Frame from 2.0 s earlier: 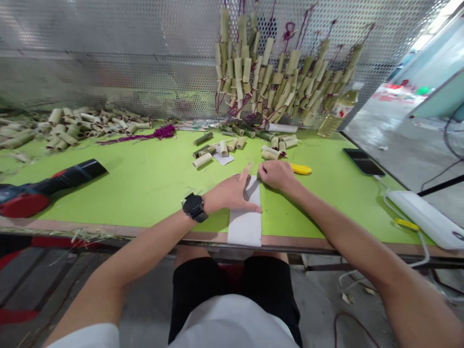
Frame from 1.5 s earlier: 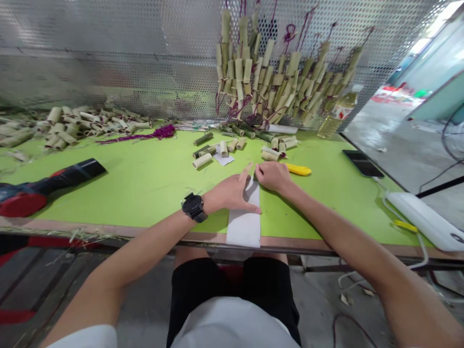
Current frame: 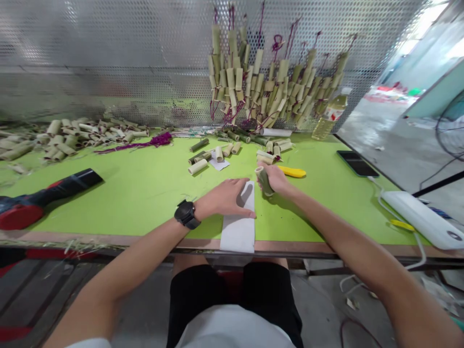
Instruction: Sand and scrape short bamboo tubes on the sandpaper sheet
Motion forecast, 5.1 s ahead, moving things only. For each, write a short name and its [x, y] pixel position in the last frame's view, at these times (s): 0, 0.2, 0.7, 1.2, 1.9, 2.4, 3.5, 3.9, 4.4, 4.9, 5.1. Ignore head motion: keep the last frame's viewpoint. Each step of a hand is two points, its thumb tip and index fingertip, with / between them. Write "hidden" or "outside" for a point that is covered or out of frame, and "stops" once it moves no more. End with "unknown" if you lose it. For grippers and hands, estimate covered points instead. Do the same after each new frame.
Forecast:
left hand: [258, 216]/[250, 182] [259, 211]/[248, 192] [260, 192]/[244, 196] [254, 192]/[245, 188] [249, 184]/[247, 188] [246, 184]/[249, 188] [250, 202]/[250, 199] [253, 205]/[249, 201] [254, 206]/[253, 192] stops
right hand: [255, 156]/[258, 178] [250, 163]/[255, 181] [248, 166]/[250, 188] [249, 168]/[252, 187] [246, 166]/[252, 186] [247, 167]/[252, 185] [254, 166]/[255, 183] [255, 164]/[258, 182] [253, 165]/[264, 179] [254, 165]/[258, 181] [256, 166]/[258, 180]

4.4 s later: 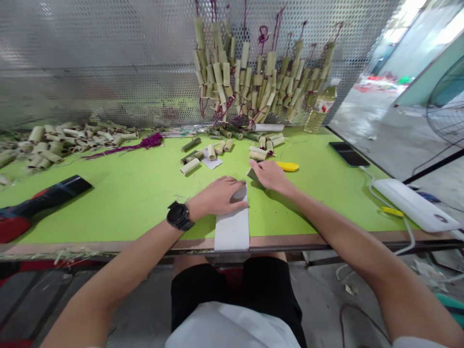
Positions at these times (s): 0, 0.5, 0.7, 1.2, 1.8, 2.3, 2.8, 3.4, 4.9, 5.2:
right hand: [246, 161]/[258, 175] [247, 161]/[252, 177] [249, 162]/[252, 176] [250, 163]/[248, 175] [252, 156]/[251, 175] [244, 168]/[252, 181] [242, 173]/[250, 181] [243, 172]/[251, 182] [255, 161]/[258, 173] [251, 158]/[253, 177]

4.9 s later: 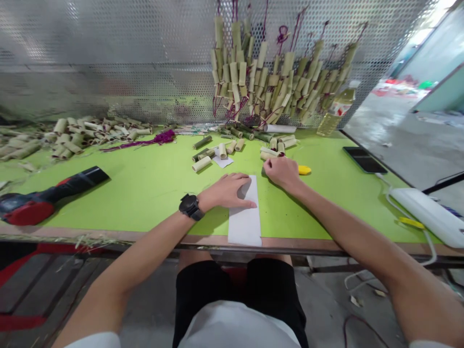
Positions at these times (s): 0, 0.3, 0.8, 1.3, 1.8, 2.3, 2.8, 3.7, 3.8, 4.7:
short green bamboo tube: [267, 170] [270, 178] [265, 186] [269, 189] [271, 189] [262, 186] [260, 184] stops
left hand: [259, 205]/[252, 179] [258, 205]/[253, 180] [264, 185]/[252, 190] unknown
right hand: [266, 161]/[269, 174] [264, 158]/[264, 177] [254, 165]/[258, 186] [248, 167]/[258, 191] [250, 167]/[259, 188] [254, 167]/[262, 182] [255, 164]/[262, 179] [256, 171]/[262, 182] stops

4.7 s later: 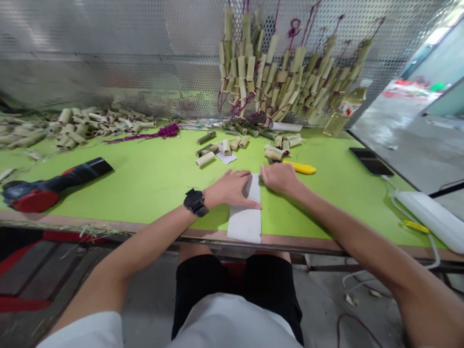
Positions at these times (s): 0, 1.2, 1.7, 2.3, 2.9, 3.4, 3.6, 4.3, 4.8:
left hand: [261, 208]/[253, 180] [262, 208]/[255, 179] [261, 209]/[253, 179] [262, 208]/[252, 177] [262, 207]/[253, 178] [265, 185]/[256, 182] [262, 181]/[256, 182] [255, 180]/[255, 182] [263, 200]/[255, 180]
right hand: [260, 170]/[266, 182] [259, 169]/[266, 179] [256, 174]/[265, 184] [259, 165]/[265, 177] [256, 157]/[265, 181] [254, 161]/[262, 185] [254, 161]/[260, 186] [256, 159]/[265, 182] [258, 168]/[262, 182]

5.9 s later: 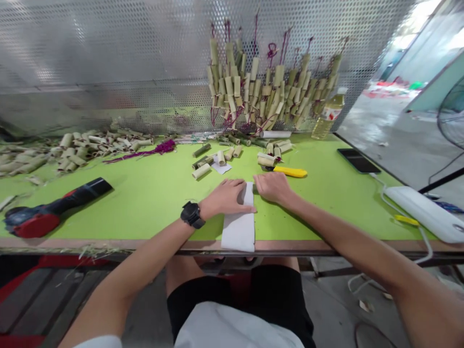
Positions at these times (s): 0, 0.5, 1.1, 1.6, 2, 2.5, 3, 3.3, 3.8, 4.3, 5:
short green bamboo tube: [256, 189] [251, 195] [254, 196] [251, 181] [265, 186] [264, 188] [252, 186] [253, 185] [252, 181] [263, 183] [255, 180]
right hand: [255, 175]/[262, 187] [249, 179]/[255, 191] [250, 178]/[257, 188] [252, 171]/[258, 183] [254, 164]/[259, 186] [250, 165]/[259, 191] [249, 176]/[255, 189] [250, 176]/[256, 187] [250, 174]/[256, 181] [254, 174]/[267, 187] [240, 183]/[256, 186]

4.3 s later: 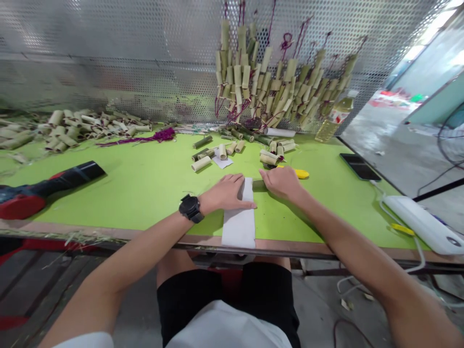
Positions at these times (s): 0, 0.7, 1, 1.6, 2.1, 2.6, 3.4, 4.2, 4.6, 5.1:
short green bamboo tube: [264, 181] [257, 178] [256, 173] [254, 171] [251, 183] [250, 179] [257, 177] [252, 174] [251, 173] [251, 187]
left hand: [258, 206]/[246, 178] [258, 205]/[249, 180] [258, 204]/[247, 178] [258, 203]/[247, 178] [258, 203]/[249, 180] [259, 204]/[249, 179] [258, 209]/[249, 179] [256, 214]/[247, 178] stops
right hand: [256, 171]/[267, 185] [241, 179]/[258, 184] [240, 175]/[257, 181] [239, 177]/[255, 183] [237, 181]/[249, 187] [237, 177]/[249, 184] [241, 182]/[253, 186] [240, 181]/[253, 185] [241, 181]/[253, 186] [241, 186]/[251, 189]

